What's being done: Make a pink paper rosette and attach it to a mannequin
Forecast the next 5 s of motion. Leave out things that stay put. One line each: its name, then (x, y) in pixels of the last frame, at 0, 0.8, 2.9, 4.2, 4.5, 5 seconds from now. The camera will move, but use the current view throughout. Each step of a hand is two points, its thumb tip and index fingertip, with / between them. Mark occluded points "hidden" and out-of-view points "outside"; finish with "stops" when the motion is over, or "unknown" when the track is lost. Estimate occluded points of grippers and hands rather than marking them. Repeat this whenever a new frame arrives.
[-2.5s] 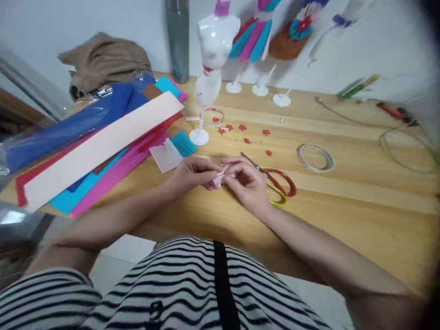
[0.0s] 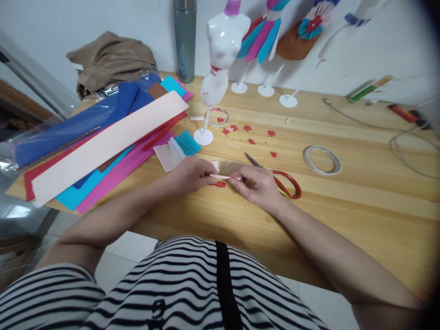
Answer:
pleated pink paper piece: (221, 177) (220, 178) (215, 200) stops
pale pink paper rectangle: (169, 155) (169, 155) (243, 130) (248, 131) (252, 125) (258, 121)
stack of teal paper rectangles: (187, 143) (187, 143) (227, 148) (244, 139) (244, 141) (256, 118)
left hand: (219, 181)/(217, 182) (219, 181)/(217, 186) (245, 117)/(243, 119) (249, 125)/(237, 132) (242, 120)/(227, 130) (250, 113)/(245, 121)
right hand: (228, 179)/(231, 184) (228, 181)/(228, 185) (258, 120)/(261, 130) (262, 119)/(265, 126) (265, 120)/(272, 133) (271, 118)/(271, 116)

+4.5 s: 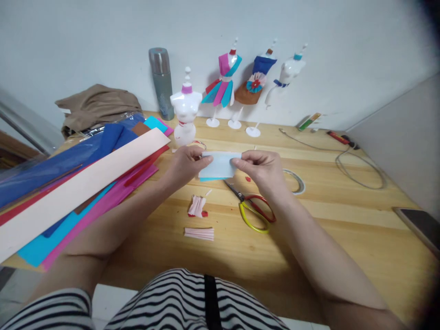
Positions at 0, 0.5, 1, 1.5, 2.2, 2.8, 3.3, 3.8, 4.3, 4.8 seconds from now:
pale pink paper rectangle: (219, 165) (223, 163) (226, 155) (224, 155) (221, 158) (223, 169) (202, 185) (196, 194) (184, 190) (193, 190)
stack of teal paper rectangles: (216, 176) (223, 158) (226, 151) (224, 151) (221, 158) (221, 172) (199, 207) (184, 202) (170, 197) (170, 203)
left hand: (212, 159)/(200, 167) (215, 156)/(214, 161) (221, 155)/(217, 158) (214, 152)/(213, 158) (211, 152)/(209, 160) unknown
right hand: (229, 160)/(237, 168) (234, 158)/(235, 155) (233, 160)/(239, 160) (233, 154)/(239, 160) (232, 158)/(238, 164) (237, 156)/(245, 163) (215, 172)/(222, 181) (204, 184)/(212, 189) (209, 179)/(216, 186) (205, 184)/(210, 187)

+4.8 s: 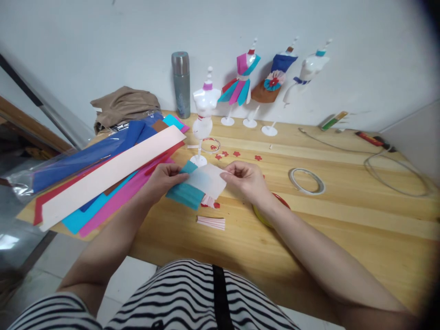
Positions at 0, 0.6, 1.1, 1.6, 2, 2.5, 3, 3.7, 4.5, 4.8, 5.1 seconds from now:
pale pink paper rectangle: (208, 180) (224, 152) (241, 157) (238, 160) (236, 161) (234, 156) (233, 165) (236, 168) (236, 142) (234, 145) (234, 148)
stack of teal paper rectangles: (186, 190) (178, 155) stops
left hand: (191, 176)/(188, 179) (220, 162)/(216, 154) (230, 154)/(222, 151) (225, 157)/(216, 154) (224, 159)/(218, 152) (224, 154)/(217, 153) (226, 152)/(223, 144) (229, 159)/(225, 161) (231, 153)/(225, 155) (229, 154)/(223, 156) (227, 154)/(221, 157)
right hand: (219, 175)/(224, 178) (236, 158)/(241, 162) (251, 148)/(263, 141) (247, 151)/(257, 145) (247, 152)/(248, 152) (242, 162)/(240, 153) (246, 163)/(243, 160) (243, 160)/(247, 162) (246, 154)/(253, 154) (244, 154)/(251, 156) (242, 155)/(251, 158)

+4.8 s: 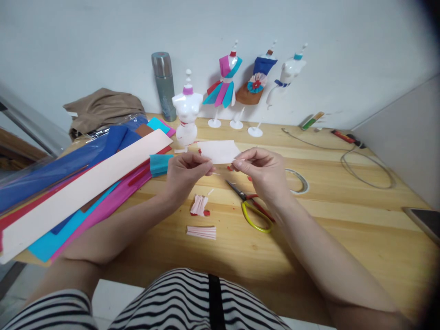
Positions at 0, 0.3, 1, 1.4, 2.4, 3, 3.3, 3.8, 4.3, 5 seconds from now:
left hand: (215, 163)/(209, 165) (213, 163)/(207, 165) (206, 162)/(211, 158) (207, 162)/(205, 162) (207, 164)/(211, 158) (207, 163)/(208, 163) (209, 162)/(205, 162) (208, 162)/(205, 163) (205, 161)/(210, 159) (209, 161)/(204, 162)
right hand: (230, 161)/(237, 163) (228, 162)/(237, 164) (231, 161)/(229, 160) (228, 162)/(231, 162) (227, 163)/(229, 160) (227, 162)/(229, 162) (226, 161)/(233, 162) (226, 163)/(235, 164) (228, 162)/(226, 159) (225, 162)/(231, 162)

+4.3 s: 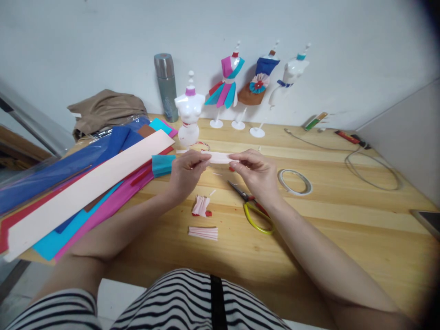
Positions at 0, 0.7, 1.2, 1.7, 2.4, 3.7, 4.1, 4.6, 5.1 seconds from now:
pale pink paper rectangle: (220, 158) (219, 160) (220, 162) (219, 161) (220, 162) (222, 178) (208, 183) (209, 190) (214, 193)
left hand: (207, 161)/(212, 159) (211, 161)/(206, 162) (210, 162)/(206, 163) (207, 161)/(210, 160) (205, 160)/(210, 164) (211, 181)/(213, 174) (195, 181)/(199, 180) (197, 182)/(198, 188) (195, 188)/(194, 194)
right hand: (230, 162)/(228, 160) (227, 163)/(233, 162) (228, 164)/(236, 165) (228, 163)/(229, 162) (229, 163)/(224, 161) (234, 178)/(231, 173) (211, 191)/(217, 182) (209, 191)/(213, 186) (216, 190)/(221, 187)

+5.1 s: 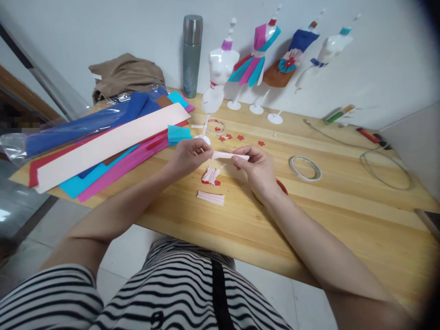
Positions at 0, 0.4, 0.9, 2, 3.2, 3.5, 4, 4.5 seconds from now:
pale pink paper rectangle: (229, 157) (231, 156) (223, 167) stops
long pale pink paper strip: (211, 175) (211, 175) (214, 175) (221, 165) (227, 150) (230, 146) (223, 148) (225, 148)
left hand: (209, 153)/(208, 158) (202, 162)/(194, 167) (208, 174)/(206, 179) (220, 173)/(223, 166) (201, 147)/(198, 151) (201, 146)/(196, 151) (202, 149)/(198, 154) (207, 158)/(205, 159)
right hand: (229, 157)/(234, 156) (235, 158)/(237, 158) (218, 173)/(218, 177) (219, 170)/(226, 166) (251, 144)/(258, 147) (258, 139)/(264, 143) (243, 147)/(252, 140) (227, 169)/(227, 174)

